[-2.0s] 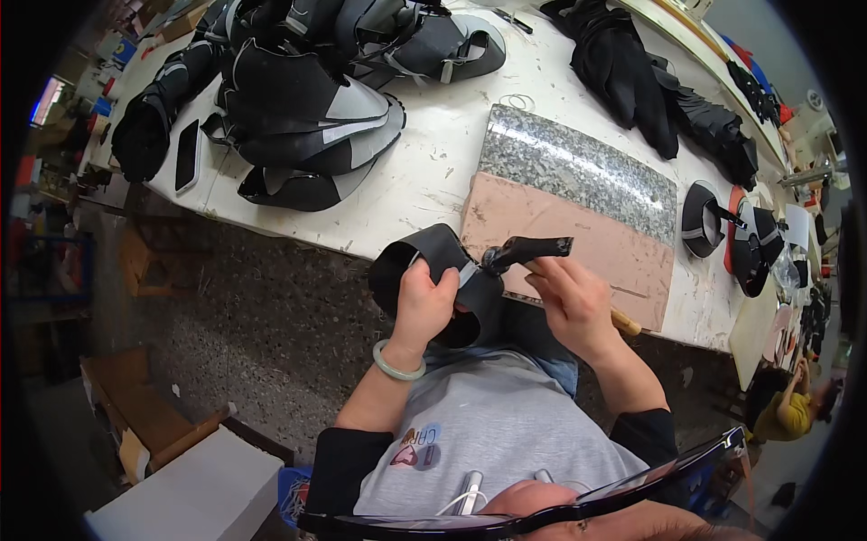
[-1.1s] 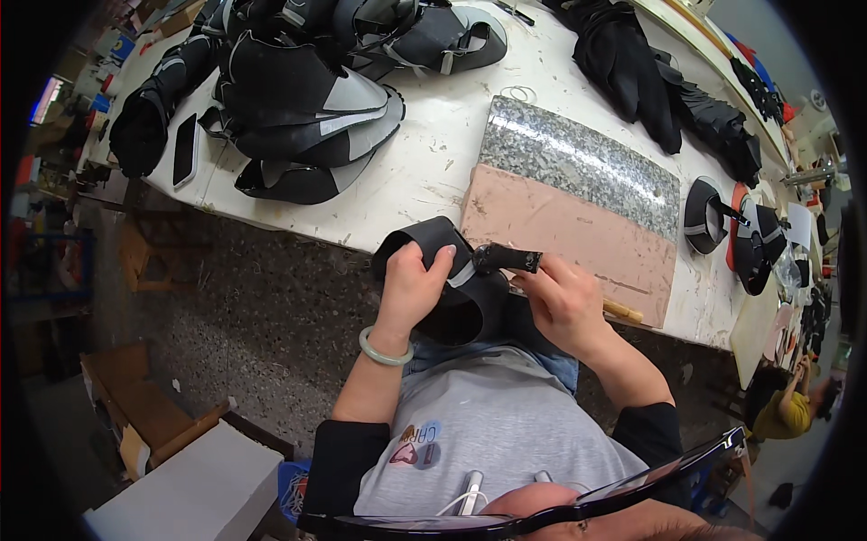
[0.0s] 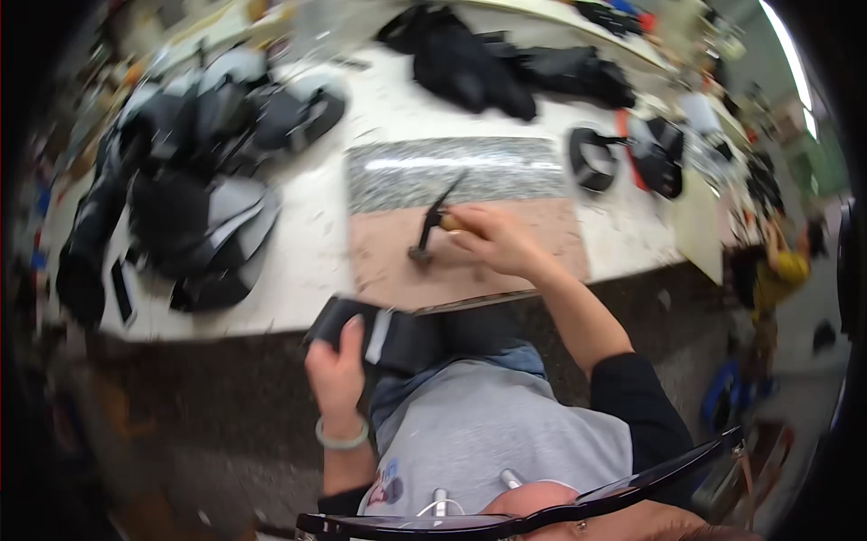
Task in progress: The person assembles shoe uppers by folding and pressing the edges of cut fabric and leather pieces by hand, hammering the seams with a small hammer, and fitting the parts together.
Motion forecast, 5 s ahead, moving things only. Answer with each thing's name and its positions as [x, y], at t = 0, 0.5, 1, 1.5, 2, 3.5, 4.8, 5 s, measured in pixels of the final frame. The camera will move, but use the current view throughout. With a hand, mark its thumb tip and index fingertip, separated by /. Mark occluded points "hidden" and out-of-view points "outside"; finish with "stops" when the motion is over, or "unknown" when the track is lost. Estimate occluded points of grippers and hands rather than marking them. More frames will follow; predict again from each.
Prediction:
small hammer with wooden handle: [461, 223] [564, 228] stops
black and grey shoe upper: [368, 335] [459, 343] [612, 228] [609, 160] [624, 153] [609, 160] stops
black and grey shoe upper: hidden hidden hidden hidden hidden [110, 52] [396, 255] [389, 256]
left hand: [352, 319]/[353, 316] [337, 356]/[365, 302] [374, 324]/[412, 304] [374, 331]/[387, 319] [389, 323]/[397, 313] [124, 73]/[109, 71] [426, 312]/[406, 276] [420, 298]/[404, 271]
right hand: [454, 239]/[449, 215] [468, 353]/[442, 318] [572, 244]/[564, 204] [592, 197]/[593, 180] [619, 181]/[623, 153] [551, 238]/[551, 217] [449, 312]/[442, 283] [436, 294]/[436, 279]

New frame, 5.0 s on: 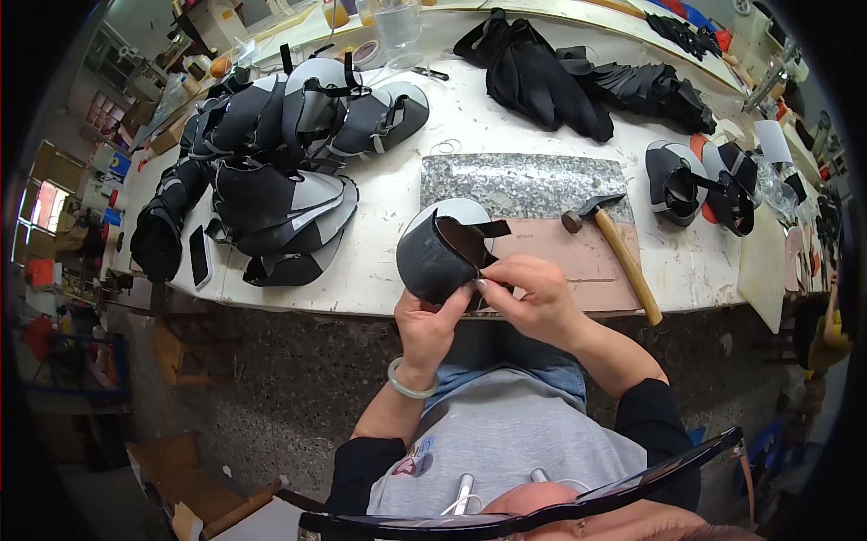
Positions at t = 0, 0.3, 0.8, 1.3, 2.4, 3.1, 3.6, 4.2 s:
black and grey shoe upper: [447, 252] [440, 248] [442, 251] [439, 265] [439, 277] [429, 274] [413, 262] [412, 269]
left hand: [471, 293]/[459, 267] [471, 289]/[458, 262] [473, 296]/[448, 256] [443, 292]/[452, 280] [451, 284]/[459, 277] [432, 304]/[442, 266] [422, 303]/[398, 261] [397, 308]/[398, 250]
right hand: [483, 292]/[487, 278] [492, 291]/[482, 283] [485, 304]/[479, 294] [477, 317]/[476, 312] [488, 316]/[483, 312] [477, 310]/[471, 310] [449, 291]/[441, 286] [451, 290]/[450, 286]

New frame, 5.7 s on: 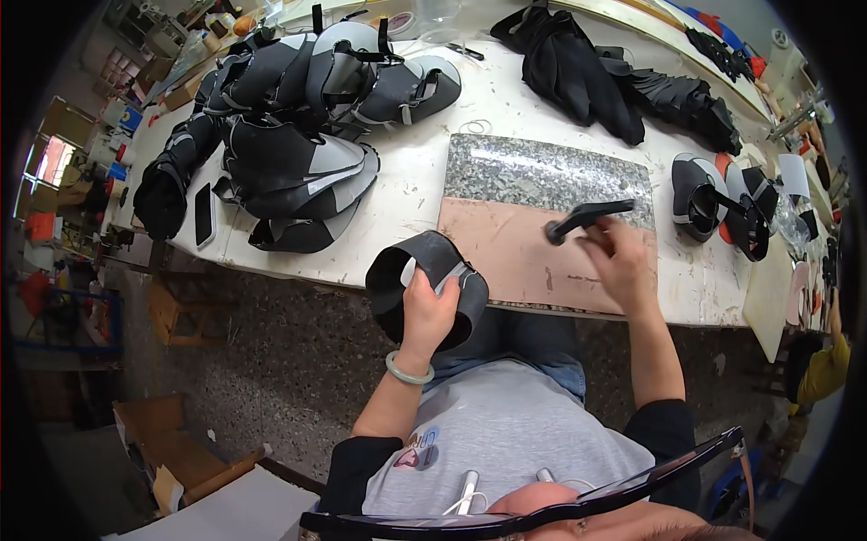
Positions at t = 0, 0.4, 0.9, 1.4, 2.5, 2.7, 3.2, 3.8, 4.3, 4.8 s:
small hammer with wooden handle: [603, 241] [549, 281] [541, 278] [527, 266] [544, 253] [583, 234] [594, 254] [594, 254] [594, 254] [585, 236]
black and grey shoe upper: [427, 284] [427, 281] [429, 285] [428, 284] [426, 284] [430, 289] [515, 294] [729, 175] [711, 197] [703, 200]
left hand: [454, 278]/[440, 258] [460, 276]/[447, 255] [444, 265]/[434, 265] [446, 262]/[436, 261] [445, 260]/[437, 259] [436, 264]/[438, 281] [475, 272]/[498, 255] [489, 287]/[511, 290] [474, 281]/[484, 275] [361, 228]/[366, 212]
right hand: [585, 240]/[594, 223] [510, 281]/[509, 270] [508, 275]/[507, 263] [496, 264]/[495, 250] [513, 249]/[514, 234] [560, 230]/[565, 220] [531, 296]/[530, 295] [705, 222]/[705, 212] [687, 230]/[695, 212] [588, 248]/[592, 228]

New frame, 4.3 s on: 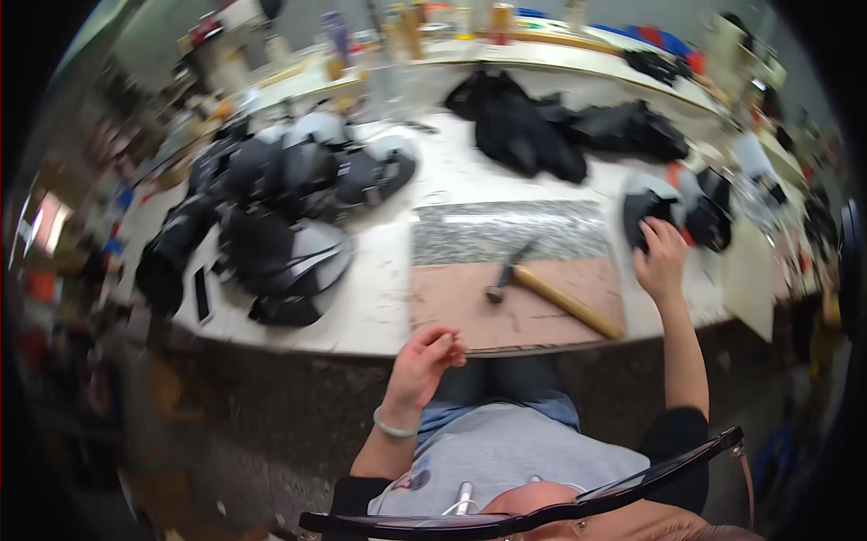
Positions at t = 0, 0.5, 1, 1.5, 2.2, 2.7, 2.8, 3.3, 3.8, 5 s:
small hammer with wooden handle: [549, 292] [541, 278] [588, 270] stops
black and grey shoe upper: hidden hidden [210, 168] [301, 92] [472, 265] [422, 296] [419, 302] [417, 301] [423, 307] [403, 286]
left hand: [442, 338]/[452, 332] [338, 305]/[341, 290] [230, 185]/[217, 166] [309, 165]/[290, 141] [419, 340]/[408, 318] [449, 341]/[442, 319] [443, 334]/[435, 315] [441, 333]/[418, 305] [432, 333]/[434, 315] [429, 319]/[403, 290]
right hand: [639, 247]/[643, 227] [546, 289]/[546, 270] [583, 271]/[586, 255] [587, 262]/[596, 244] [438, 321]/[445, 310] [464, 343]/[463, 333] [459, 340]/[458, 330] [455, 336]/[450, 330] [462, 338]/[462, 336] [448, 299]/[434, 297]

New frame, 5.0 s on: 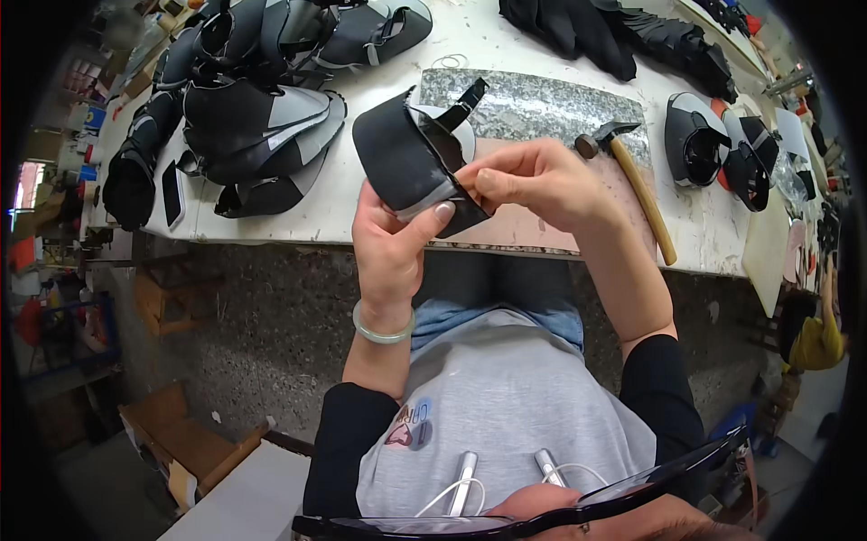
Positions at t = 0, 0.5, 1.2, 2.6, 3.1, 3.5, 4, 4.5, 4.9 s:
small hammer with wooden handle: [630, 173] [630, 173] [630, 173] [529, 231] [517, 236] [517, 236] [517, 232] [507, 220] [514, 183]
black and grey shoe upper: [417, 162] [405, 185] [394, 199] [390, 246] [390, 255] [392, 258] stops
left hand: [449, 208]/[416, 167] [432, 216]/[393, 182] [427, 238]/[390, 181] [421, 239]/[385, 211] [412, 228]/[407, 228] [424, 241]/[418, 241] [413, 225]/[409, 238] [416, 222]/[410, 235] [414, 230]/[405, 234]
right hand: [480, 185]/[457, 180] [456, 210]/[451, 205] [439, 224]/[440, 218] [490, 239]/[489, 222] [479, 241]/[471, 227] [478, 240]/[477, 229] [476, 239]/[470, 223] [466, 227]/[458, 215] [489, 197]/[489, 168]

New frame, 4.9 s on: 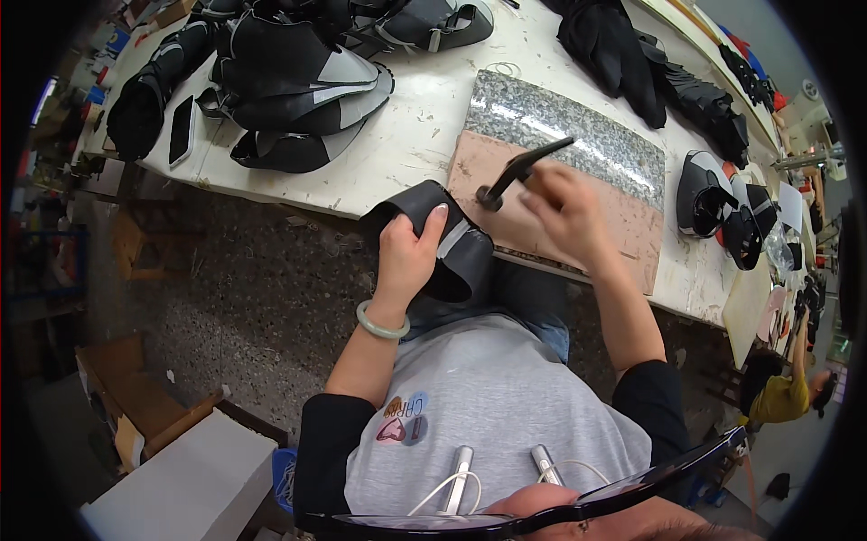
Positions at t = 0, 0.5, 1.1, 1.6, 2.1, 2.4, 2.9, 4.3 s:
small hammer with wooden handle: [549, 192] [576, 203] stops
black and grey shoe upper: [428, 239] [568, 277] [799, 214] [732, 208] [721, 200] [727, 200] [738, 204] [738, 204]
left hand: [440, 214]/[428, 216] [452, 251]/[456, 220] [522, 217]/[569, 243] [490, 225]/[502, 226] [491, 229]/[502, 228] [419, 186]/[431, 181] [416, 70]/[410, 58] [417, 143]/[397, 111]
right hand: [527, 199]/[532, 171] [520, 269]/[520, 247] [799, 228]/[801, 198] [693, 248]/[698, 238] [679, 221]/[705, 211] [700, 237]/[726, 224] [589, 225]/[598, 207] [566, 225]/[585, 198]

